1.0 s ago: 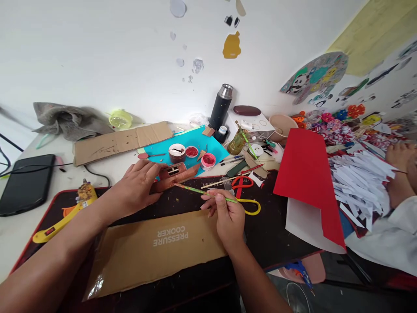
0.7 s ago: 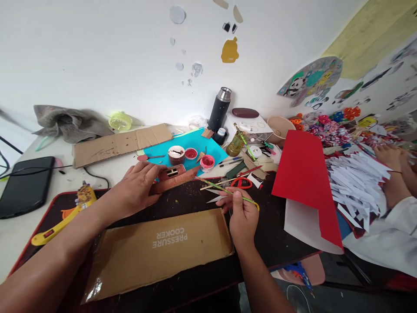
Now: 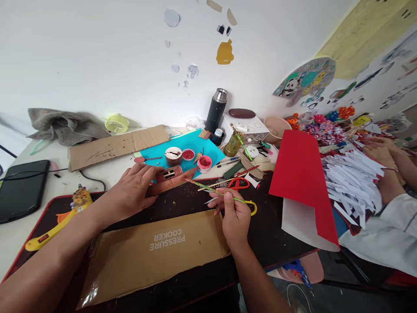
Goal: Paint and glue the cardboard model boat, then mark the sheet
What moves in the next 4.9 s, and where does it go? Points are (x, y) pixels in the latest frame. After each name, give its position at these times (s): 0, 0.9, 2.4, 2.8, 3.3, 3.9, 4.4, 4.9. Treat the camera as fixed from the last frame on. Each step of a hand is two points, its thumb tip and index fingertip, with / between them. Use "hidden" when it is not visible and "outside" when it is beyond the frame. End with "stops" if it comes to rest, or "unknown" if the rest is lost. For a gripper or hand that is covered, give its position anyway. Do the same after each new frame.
green-handled paintbrush: (216, 190) (223, 186) (223, 186) (224, 190) (224, 190) (220, 192) (204, 198) (213, 195)
right hand: (228, 189)/(216, 193) (237, 185)/(226, 187) (237, 186)/(226, 187) (237, 190)/(225, 192) (235, 189)/(223, 191) (234, 190)/(223, 193) (219, 198)/(206, 201) (226, 195)/(213, 198)

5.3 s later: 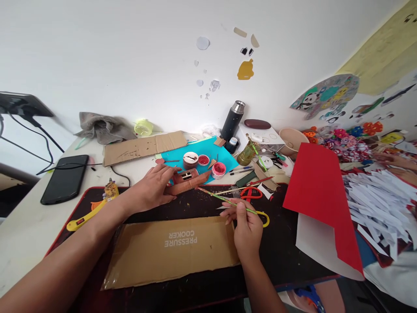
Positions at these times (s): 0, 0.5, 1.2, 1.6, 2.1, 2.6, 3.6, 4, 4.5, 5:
cardboard model boat: (187, 181) (187, 185) (188, 187) (186, 189) (185, 189) (189, 191) (185, 188) (185, 188) (191, 192) (176, 184)
green-handled paintbrush: (227, 201) (242, 197) (241, 200) (237, 202) (225, 208) (227, 213) (233, 214) (233, 214) (234, 214) (239, 211)
left hand: (171, 195)/(180, 176) (169, 195)/(181, 180) (177, 187)/(186, 184) (176, 182)/(185, 183) (179, 181)/(182, 184) (187, 181)/(188, 174) (178, 187)/(199, 178) (172, 187)/(198, 172) (181, 195)/(200, 176) (173, 180)/(181, 167)
right hand: (240, 200)/(227, 203) (262, 196)/(249, 199) (261, 199)/(247, 202) (257, 202)/(246, 203) (247, 207)/(237, 209) (252, 211)/(238, 213) (258, 212)/(244, 215) (259, 211)/(243, 214) (260, 211)/(246, 214) (269, 210)/(252, 212)

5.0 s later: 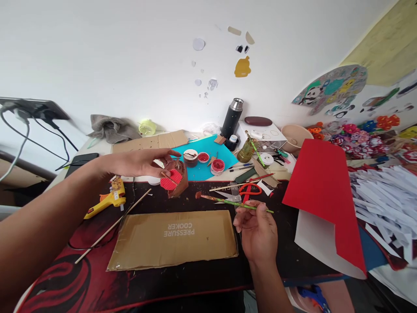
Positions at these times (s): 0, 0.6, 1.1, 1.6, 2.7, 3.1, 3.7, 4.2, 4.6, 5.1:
cardboard model boat: (175, 178) (174, 177) (170, 177) (165, 188) (182, 179) stops
green-handled paintbrush: (233, 203) (216, 203) (220, 199) (232, 196) (238, 193) (240, 193) (241, 196) stops
left hand: (171, 174)/(180, 163) (170, 172)/(177, 157) (163, 175)/(174, 157) (155, 191)/(174, 166) (175, 184)/(202, 171) (178, 190)/(177, 159) (184, 193)/(182, 165) (181, 188)/(185, 163) (180, 184)/(187, 162) (176, 177)/(176, 152)
right hand: (261, 202)/(246, 205) (245, 200)/(229, 203) (249, 197)/(233, 201) (256, 195)/(242, 198) (261, 190)/(249, 194) (261, 193)/(250, 197) (265, 196)/(252, 199) stops

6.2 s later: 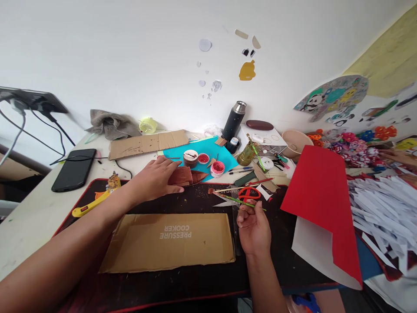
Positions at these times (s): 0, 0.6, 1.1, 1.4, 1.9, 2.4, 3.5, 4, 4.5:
cardboard model boat: (180, 177) (185, 187) (185, 190) (184, 194) (183, 195) (182, 193) (185, 184) stops
left hand: (183, 187)/(181, 166) (178, 196)/(191, 175) (173, 194)/(194, 179) (170, 191)/(194, 186) (168, 189)/(200, 190) (184, 193)/(173, 169) (187, 197)/(185, 167) unknown

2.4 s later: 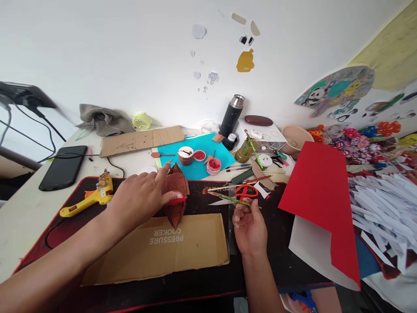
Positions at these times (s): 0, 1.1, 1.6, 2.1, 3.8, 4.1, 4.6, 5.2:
cardboard model boat: (175, 191) (178, 182) (177, 181) (176, 180) hidden hidden (132, 148) (141, 149)
left hand: (177, 192)/(166, 166) (181, 195)/(179, 165) unknown

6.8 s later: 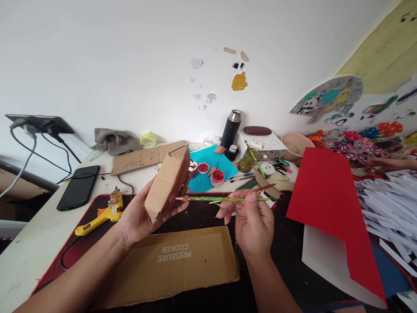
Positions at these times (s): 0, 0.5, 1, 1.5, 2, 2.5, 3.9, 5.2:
cardboard model boat: (168, 183) (167, 183) (168, 183) (167, 183) (170, 185) (170, 187) (91, 165) (145, 265)
green-handled paintbrush: (220, 199) (220, 197) (222, 195) (211, 216) (232, 184) (230, 186) (200, 214) (231, 205)
left hand: (161, 178)/(181, 176) (162, 177)/(181, 178) (161, 179)/(180, 178) (160, 179)/(181, 178) (164, 180)/(182, 180) (164, 181)/(183, 181) (70, 169)/(105, 154) (132, 242)/(157, 237)
right hand: (252, 189)/(231, 197) (251, 191)/(231, 198) (250, 193)/(232, 199) (242, 199)/(224, 211) (263, 183)/(242, 186) (262, 182)/(243, 186) (225, 200)/(215, 211) (257, 196)/(245, 206)

